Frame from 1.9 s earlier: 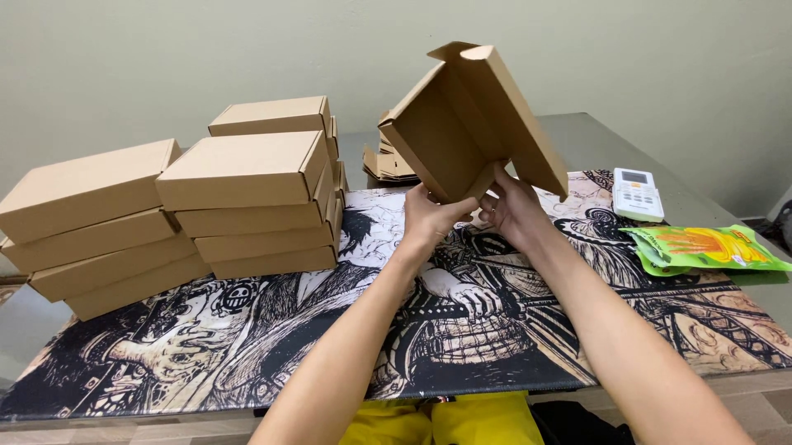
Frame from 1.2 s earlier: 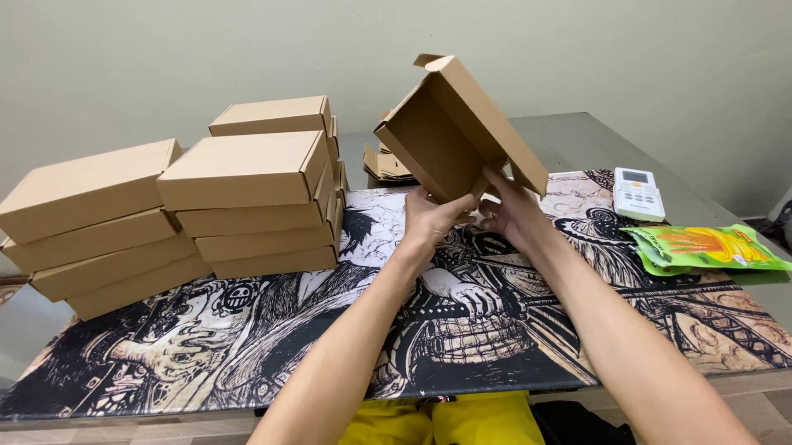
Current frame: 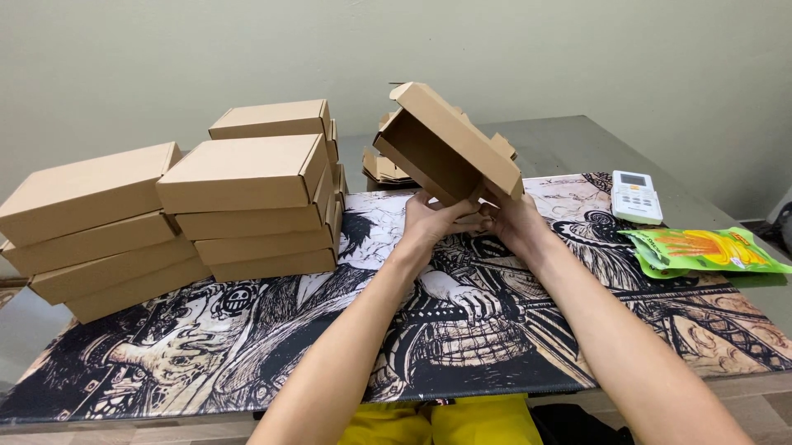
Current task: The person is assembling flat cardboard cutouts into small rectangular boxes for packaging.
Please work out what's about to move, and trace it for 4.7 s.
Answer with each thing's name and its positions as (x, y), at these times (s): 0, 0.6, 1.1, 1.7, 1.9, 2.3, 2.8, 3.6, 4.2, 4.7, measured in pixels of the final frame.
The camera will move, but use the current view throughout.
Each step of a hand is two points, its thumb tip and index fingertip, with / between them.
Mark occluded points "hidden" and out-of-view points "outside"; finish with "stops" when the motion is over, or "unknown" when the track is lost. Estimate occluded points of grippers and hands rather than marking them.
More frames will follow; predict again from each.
folded brown cardboard box: (448, 147) (445, 146) (444, 146) (469, 161) (470, 161) (464, 168) (456, 142) (452, 159) (467, 162) (455, 184)
left hand: (482, 206)/(459, 188) (478, 203)/(456, 188) (478, 203)/(458, 189) (446, 191)/(394, 160) (430, 183)/(382, 155) (423, 195)/(398, 164) (411, 170)/(401, 158) (407, 166)/(378, 164) (432, 175)/(409, 158) (397, 155)/(399, 153)
right hand: (484, 177)/(480, 182) (495, 174)/(485, 179) (493, 177)/(487, 181) (512, 166)/(511, 181) (513, 166)/(512, 180) (513, 170)/(509, 181) (518, 159)/(519, 154) (508, 168)/(509, 165) (523, 162)/(518, 178) (520, 157)/(504, 168)

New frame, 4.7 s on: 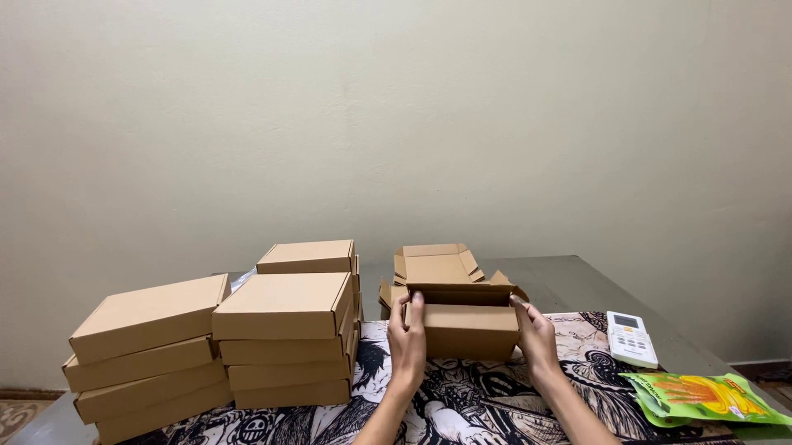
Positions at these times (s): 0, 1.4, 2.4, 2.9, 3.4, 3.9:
folded brown cardboard box: (464, 321) (445, 308) (452, 320) (454, 320) stops
left hand: (417, 298)/(417, 293) (389, 293)/(401, 294) (397, 284)/(405, 287) (419, 293)/(409, 287) (422, 294)/(399, 278) (419, 293)/(400, 284)
right hand: (517, 300)/(505, 307) (496, 308)/(496, 292) (493, 307)/(500, 300) (497, 308)/(518, 284) (516, 299)/(516, 288) (512, 297)/(511, 284)

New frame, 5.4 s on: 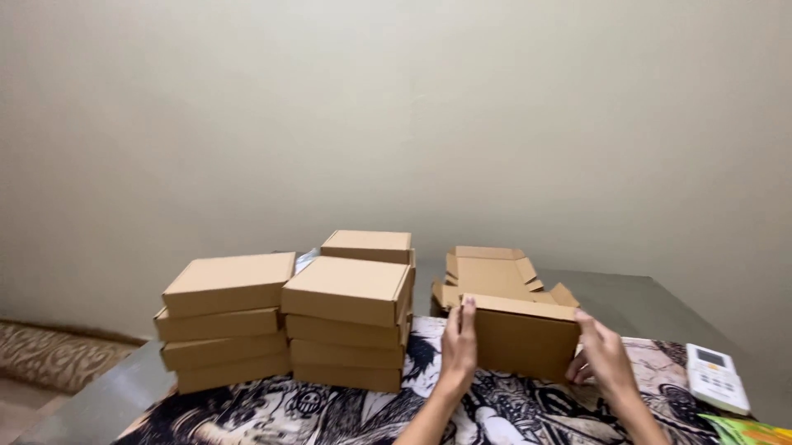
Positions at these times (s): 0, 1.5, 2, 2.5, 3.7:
folded brown cardboard box: (522, 336) (612, 288) (628, 307) stops
flat brown cardboard cutout: (493, 277) (493, 277) (493, 277) (500, 279) (554, 196)
left hand: (468, 299)/(462, 300) (506, 314)/(493, 315) (500, 316)/(497, 314) (495, 319)/(504, 318) (490, 191)/(487, 177)
right hand: (579, 312)/(574, 310) (647, 296)/(650, 280) (632, 285)/(639, 277) (619, 296)/(621, 287) (593, 299)/(583, 290)

